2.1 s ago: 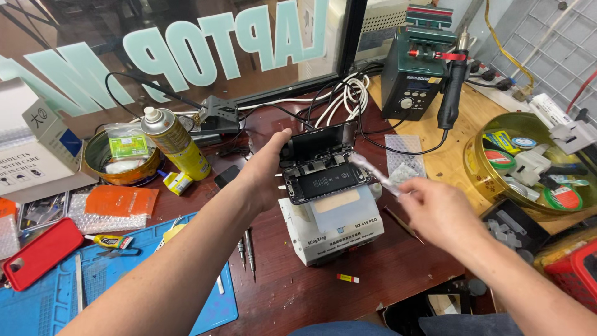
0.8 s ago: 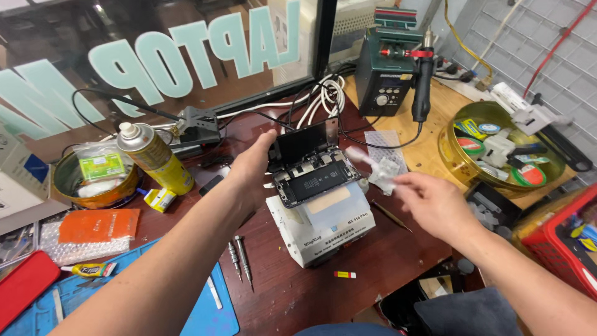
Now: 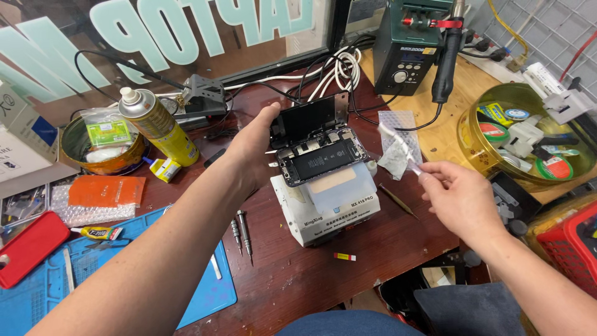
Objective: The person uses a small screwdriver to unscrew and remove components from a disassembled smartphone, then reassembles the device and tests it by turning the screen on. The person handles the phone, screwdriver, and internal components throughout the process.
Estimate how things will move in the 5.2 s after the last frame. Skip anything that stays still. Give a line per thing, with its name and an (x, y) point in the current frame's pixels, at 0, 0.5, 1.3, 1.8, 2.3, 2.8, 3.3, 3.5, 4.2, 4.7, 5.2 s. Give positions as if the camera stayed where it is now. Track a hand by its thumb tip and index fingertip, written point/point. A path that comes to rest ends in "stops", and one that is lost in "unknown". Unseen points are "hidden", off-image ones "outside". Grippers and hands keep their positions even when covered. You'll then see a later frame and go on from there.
white and pink toothbrush: (410, 160) (371, 177) (348, 186) (363, 169) (343, 163) (367, 158) (364, 161) (369, 161) (367, 155) (399, 170) (430, 161)
right hand: (413, 180)/(410, 173) (386, 197)/(378, 186) (371, 207)/(358, 196) (380, 191)/(372, 176) (362, 176)/(352, 165) (386, 171)/(378, 157) (386, 175)/(379, 161) (394, 175)/(388, 161) (381, 175)/(376, 161) (407, 191)/(403, 177) (435, 186)/(435, 173)

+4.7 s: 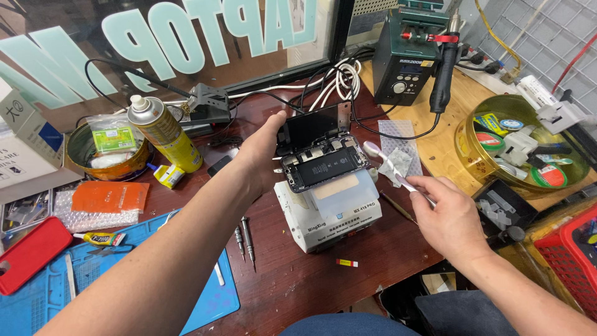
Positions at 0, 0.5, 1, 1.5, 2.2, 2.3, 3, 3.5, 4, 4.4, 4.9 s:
black smartphone: (320, 157) (318, 158) (319, 153) (327, 156) (325, 153) (324, 153) (309, 146) (280, 128) (273, 118) (270, 116) (286, 113)
white and pink toothbrush: (399, 176) (429, 168) (415, 173) hidden hidden hidden hidden (401, 174) stops
left hand: (280, 114)/(296, 129) (282, 114)/(297, 129) (284, 120)/(293, 144) (293, 139)/(290, 149) (291, 153)/(294, 157) (292, 153)/(296, 156) (275, 132)/(281, 133) (202, 55)/(271, 71) (167, 26)/(270, 40) (211, 20)/(265, 35) (256, 73)/(264, 70)
right hand: (407, 197)/(403, 184) (434, 192)/(433, 180) (423, 175)/(426, 162) (353, 121)/(348, 122) (345, 152)/(352, 126) (343, 153)/(351, 126) (334, 176)/(316, 131) (280, 179)/(292, 115) (271, 182)/(285, 103) (266, 183)/(276, 98) (330, 109)/(321, 98)

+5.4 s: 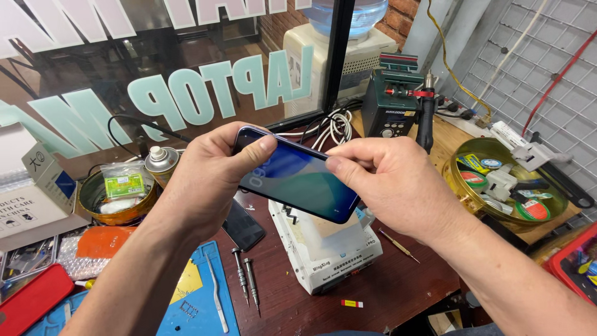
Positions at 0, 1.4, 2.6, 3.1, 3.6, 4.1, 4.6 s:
black smartphone: (297, 175) (307, 175) (315, 159) (329, 152) (317, 159) (310, 164) (317, 181)
left hand: (269, 142)/(275, 147) (301, 159)/(313, 151) (298, 155)/(296, 154) (303, 166)/(309, 165) (290, 150)/(302, 154) (277, 153)/(284, 156) (315, 196)/(314, 198)
right hand: (332, 165)/(324, 167) (336, 145)/(326, 144) (348, 148)/(335, 164) (360, 135)/(345, 141) (333, 160)/(324, 177) (339, 166)/(327, 176) (352, 178)/(336, 185)

